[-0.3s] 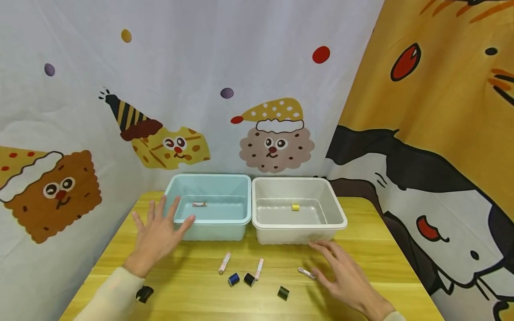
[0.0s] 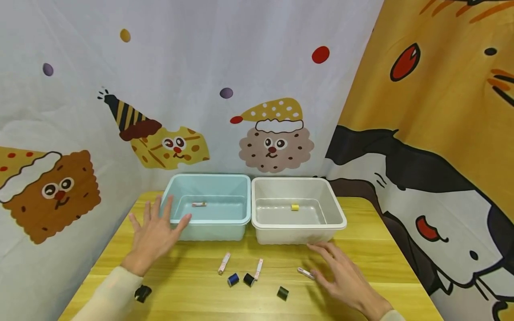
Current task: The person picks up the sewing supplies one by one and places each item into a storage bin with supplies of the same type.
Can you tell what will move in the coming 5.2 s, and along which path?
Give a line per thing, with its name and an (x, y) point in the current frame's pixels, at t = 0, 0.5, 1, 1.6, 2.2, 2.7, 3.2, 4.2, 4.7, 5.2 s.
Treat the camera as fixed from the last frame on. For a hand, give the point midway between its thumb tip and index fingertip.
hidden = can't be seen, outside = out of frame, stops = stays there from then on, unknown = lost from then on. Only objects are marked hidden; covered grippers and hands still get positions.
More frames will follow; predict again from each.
small pink-and-white clipper: (306, 273) (306, 273) (306, 273) (306, 273) (306, 273) (306, 273) (306, 273) (305, 271) (304, 268) (303, 260)
right hand: (311, 259) (310, 260) (307, 264) (305, 269) (304, 270) (305, 270) (304, 272) (305, 274) (305, 271) (304, 263)

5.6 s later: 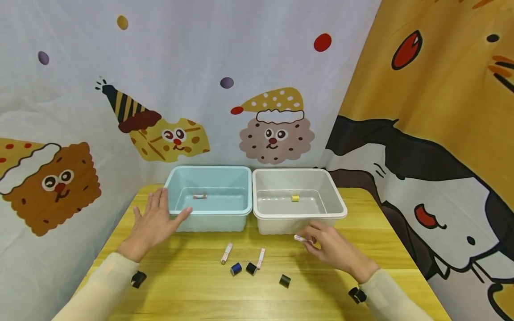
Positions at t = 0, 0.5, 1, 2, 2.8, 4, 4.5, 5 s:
small pink-and-white clipper: (301, 240) (294, 230) (283, 218) (253, 196) (240, 189) (221, 184) (220, 181) (228, 206)
right hand: (302, 243) (294, 232) (282, 221) (253, 198) (241, 191) (222, 185) (219, 183) (222, 177)

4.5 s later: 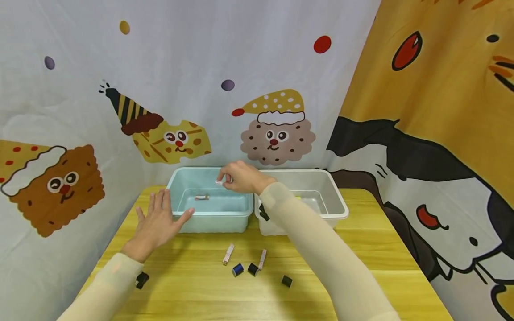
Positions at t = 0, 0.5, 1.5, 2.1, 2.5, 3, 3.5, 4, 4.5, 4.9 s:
small pink-and-white clipper: (221, 183) (229, 207) stops
right hand: (221, 184) (223, 178) (230, 183) (237, 191) (244, 202) (251, 220) (260, 233) (272, 245) (279, 255) (281, 264)

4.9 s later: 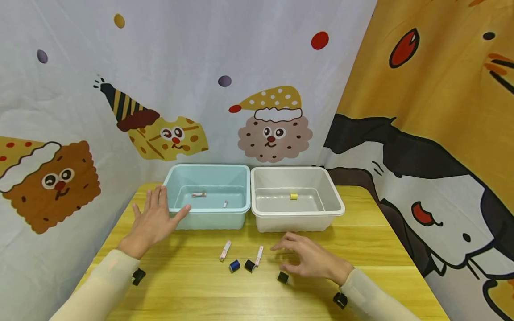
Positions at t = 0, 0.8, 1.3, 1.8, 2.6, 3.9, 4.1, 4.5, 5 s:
dark green thread spool: (283, 277) (283, 277) (283, 277) (282, 275) (281, 275) (283, 250) (284, 242) (283, 232) (280, 215)
right hand: (277, 260) (280, 277) (279, 280) (279, 281) (279, 280) (282, 254) (282, 248) (280, 239) (278, 220)

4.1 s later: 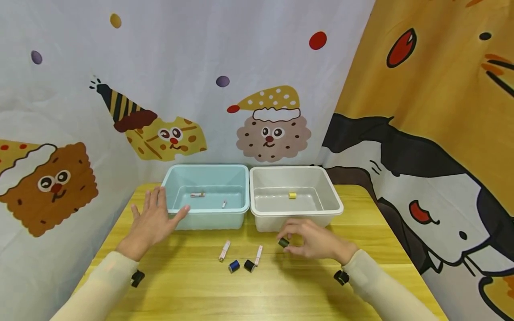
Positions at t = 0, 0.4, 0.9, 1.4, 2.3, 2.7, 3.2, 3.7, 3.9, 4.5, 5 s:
dark green thread spool: (284, 243) (282, 233) (279, 215) (275, 196) (268, 175) (268, 173) (267, 173) (275, 201) stops
right hand: (281, 248) (280, 239) (277, 221) (273, 201) (266, 179) (266, 176) (265, 176) (267, 176) (268, 176) (269, 177) (270, 182)

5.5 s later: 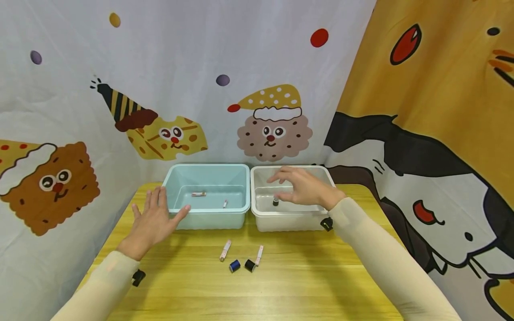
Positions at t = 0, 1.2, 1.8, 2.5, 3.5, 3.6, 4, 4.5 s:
right hand: (272, 192) (271, 224) (265, 244) (259, 261) stops

